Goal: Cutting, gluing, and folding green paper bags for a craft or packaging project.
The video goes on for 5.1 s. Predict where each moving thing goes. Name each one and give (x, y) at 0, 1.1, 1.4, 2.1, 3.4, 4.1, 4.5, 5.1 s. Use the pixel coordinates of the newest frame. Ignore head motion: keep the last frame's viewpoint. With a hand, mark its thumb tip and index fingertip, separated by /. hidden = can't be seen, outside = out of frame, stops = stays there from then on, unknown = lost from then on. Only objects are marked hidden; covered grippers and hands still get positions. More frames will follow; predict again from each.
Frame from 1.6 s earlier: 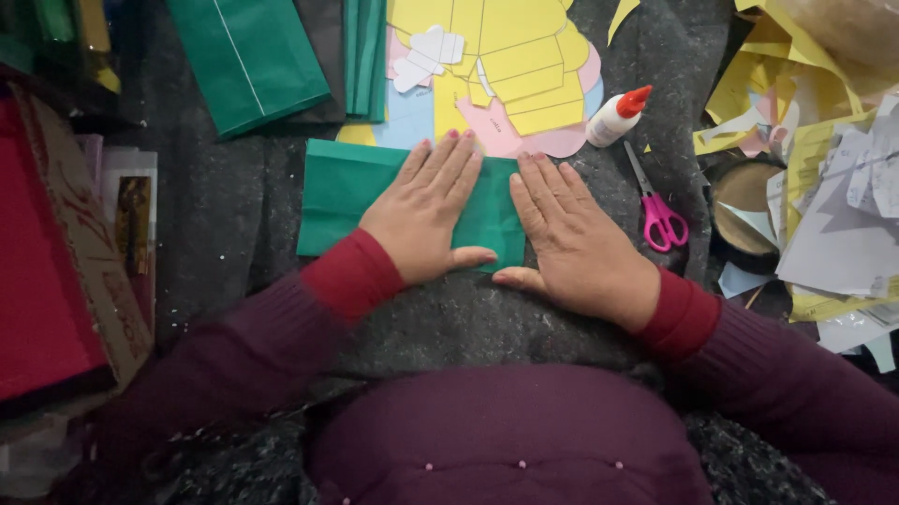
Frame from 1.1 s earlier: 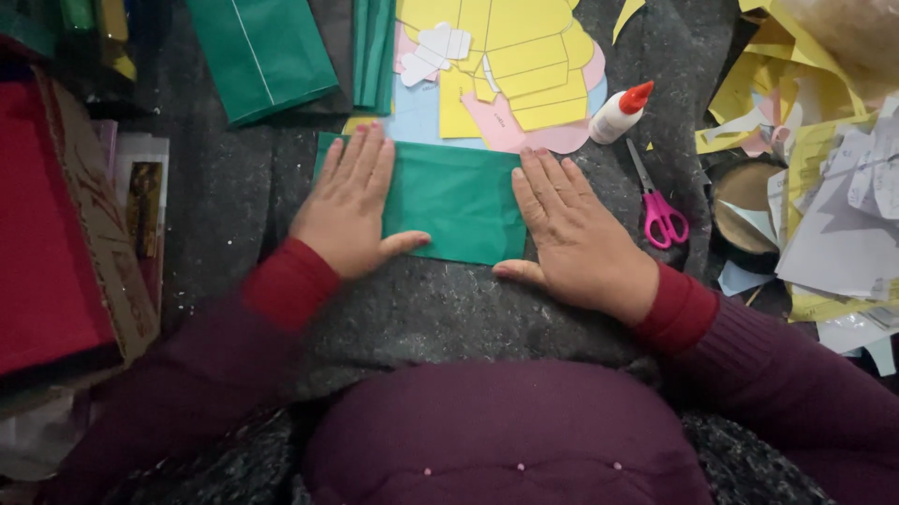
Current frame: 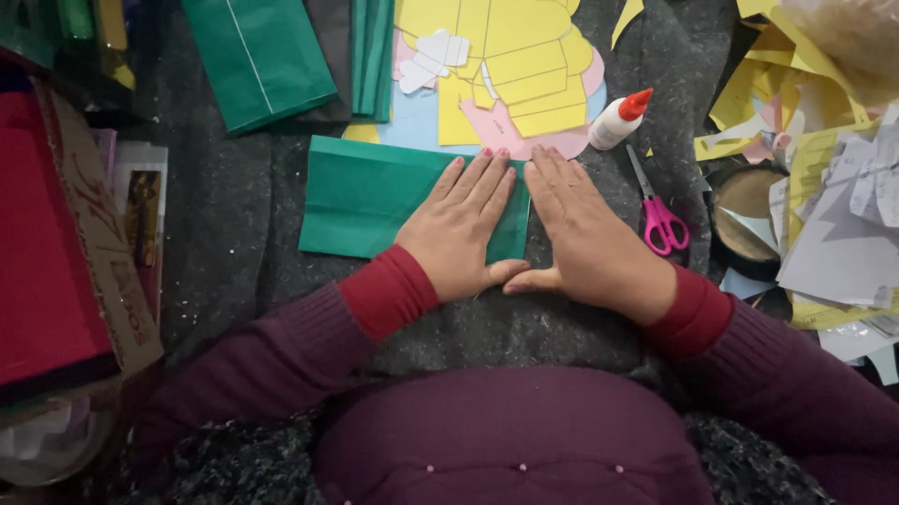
green paper bag: (416, 205) (425, 217) (425, 214) (438, 215) (490, 125) stops
left hand: (522, 263)/(507, 167) (506, 322)/(526, 204) (458, 290)/(438, 201) (379, 179)/(327, 142) (496, 227)/(528, 184) (499, 237)/(509, 159) (486, 239)/(496, 158) (474, 279)/(493, 176)
right hand: (511, 292)/(527, 167) (530, 223)/(525, 173) (527, 219)/(525, 176) (557, 212)/(546, 187) (563, 216)/(559, 217) (521, 299)/(500, 209) (535, 318)/(518, 203) (523, 336)/(502, 218)

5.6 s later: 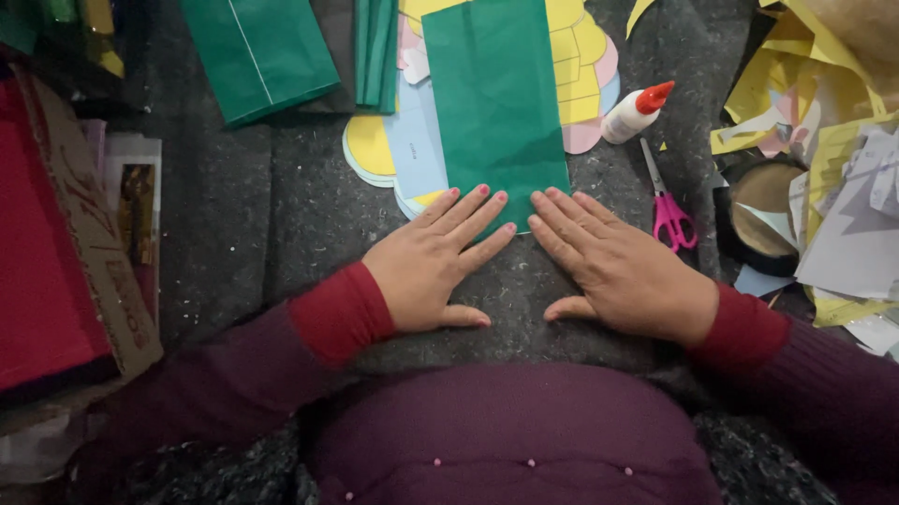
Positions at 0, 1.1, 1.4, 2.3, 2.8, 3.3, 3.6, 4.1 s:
green paper bag: (497, 118) (477, 130) (482, 126) (495, 110) (495, 114) (490, 112) stops
left hand: (484, 329)/(511, 223) (438, 272)/(448, 224) (453, 274)/(455, 212) (452, 201)/(458, 205) (451, 200)/(455, 201) (452, 202)/(453, 212) (451, 210)/(438, 222) (462, 218)/(455, 223)
right hand: (550, 329)/(531, 216) (564, 250)/(558, 197) (546, 239)/(547, 170) (564, 175)/(571, 150) (552, 210)/(534, 205) (542, 210)/(539, 218) (538, 219)/(542, 220) (536, 221)/(545, 221)

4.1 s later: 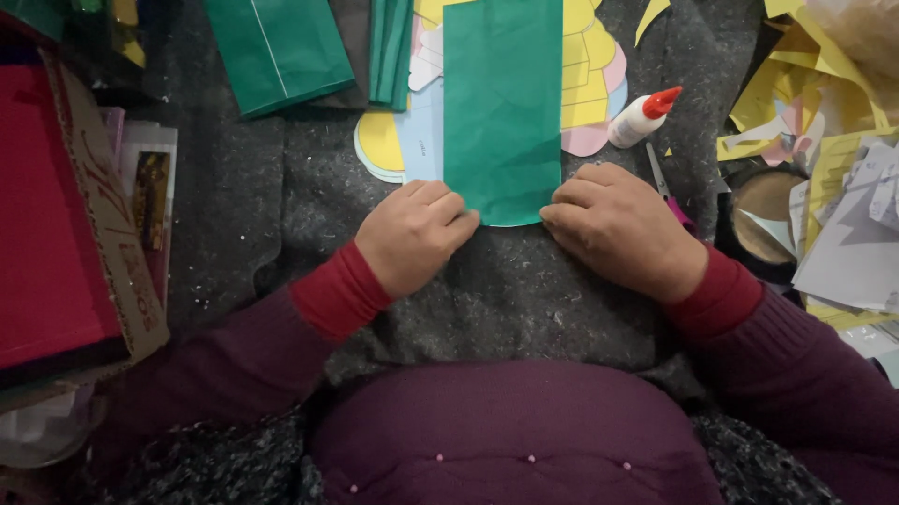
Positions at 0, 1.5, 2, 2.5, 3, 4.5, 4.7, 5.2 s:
left hand: (473, 214)/(465, 219) (485, 212)/(470, 211) (481, 212)/(464, 212) (478, 212)/(457, 214) (479, 211)/(461, 215) (444, 222)/(443, 220) (444, 223)/(439, 217) (441, 214)/(438, 212)
right hand: (545, 220)/(555, 220) (551, 217)/(561, 216) (548, 219)/(560, 216) (551, 224)/(561, 220) (552, 219)/(566, 223) (501, 308)/(499, 218) stops

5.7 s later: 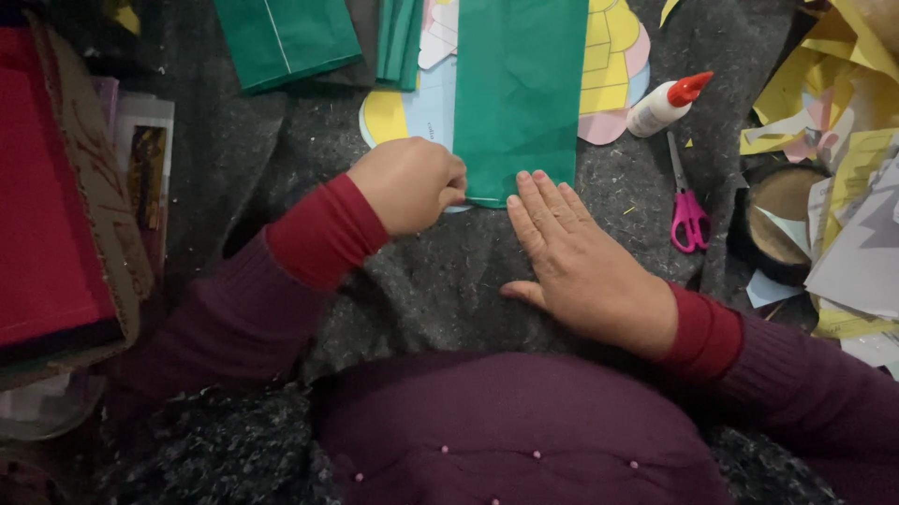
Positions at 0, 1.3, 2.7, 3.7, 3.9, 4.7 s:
left hand: (454, 194)/(448, 191) (450, 191)/(441, 196) (504, 279)/(501, 214) (502, 270)/(509, 200) (502, 264)/(512, 196) (502, 270)/(502, 200)
right hand: (508, 293)/(511, 199) (506, 292)/(509, 201) (505, 291)/(515, 193) (531, 275)/(527, 222) (526, 273)/(520, 219) (524, 275)/(543, 214)

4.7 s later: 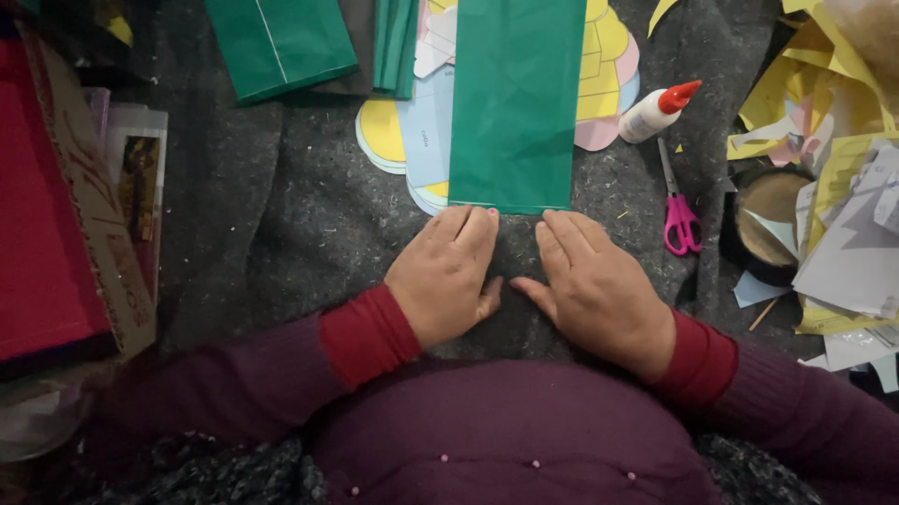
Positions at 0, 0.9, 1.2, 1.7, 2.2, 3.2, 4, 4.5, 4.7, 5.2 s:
green paper bag: (515, 95) (518, 94) (517, 94) (514, 95) (518, 96) (520, 97) (523, 95) (529, 102) (532, 108) (540, 106)
left hand: (497, 280)/(497, 210) (499, 275)/(478, 204) (497, 270)/(497, 199) (492, 274)/(470, 202) (492, 272)/(453, 234) (440, 213)/(430, 214) (455, 216)/(443, 190) (459, 186)/(452, 158) (455, 183)/(449, 144) (462, 192)/(460, 120)
right hand: (519, 284)/(538, 224) (523, 276)/(540, 209) (512, 274)/(517, 202) (515, 272)/(538, 205) (530, 262)/(561, 217) (606, 202)/(618, 200) (569, 212)/(581, 182) (612, 193)/(637, 144) (639, 197)/(654, 136) (584, 236)/(572, 150)

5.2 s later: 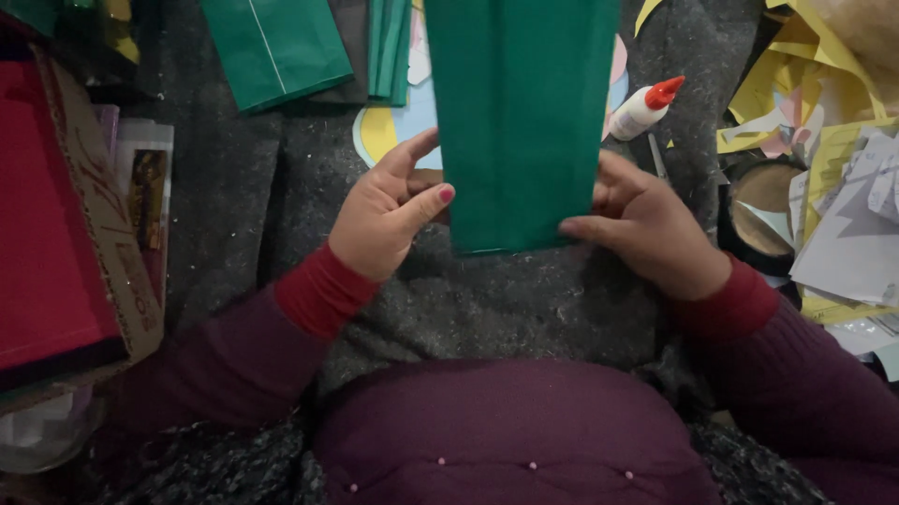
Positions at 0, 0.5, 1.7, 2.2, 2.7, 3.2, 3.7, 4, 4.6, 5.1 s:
green paper bag: (521, 112) (520, 106) (498, 117) (509, 124) (513, 124) (495, 129) (498, 131) stops
pink-handled scissors: (659, 161) (659, 161) (660, 220) (599, 244) (492, 234) (488, 241) stops
left hand: (449, 197)/(445, 129) (487, 241)/(500, 226) (453, 217)/(468, 227) (449, 220)/(463, 236) (454, 241)/(468, 243) (454, 254)/(472, 246) (457, 251)/(473, 248) (461, 249)/(475, 248) (465, 259)/(482, 251) (470, 259)/(481, 255)
right hand: (571, 236)/(556, 153) (540, 232)/(536, 173) (685, 265)/(688, 242) (631, 274)/(604, 228) (556, 267)/(532, 218) (551, 269)/(522, 217) (550, 268)/(521, 229) (551, 264)/(525, 227) (543, 263)/(516, 221) (538, 254)/(523, 228)

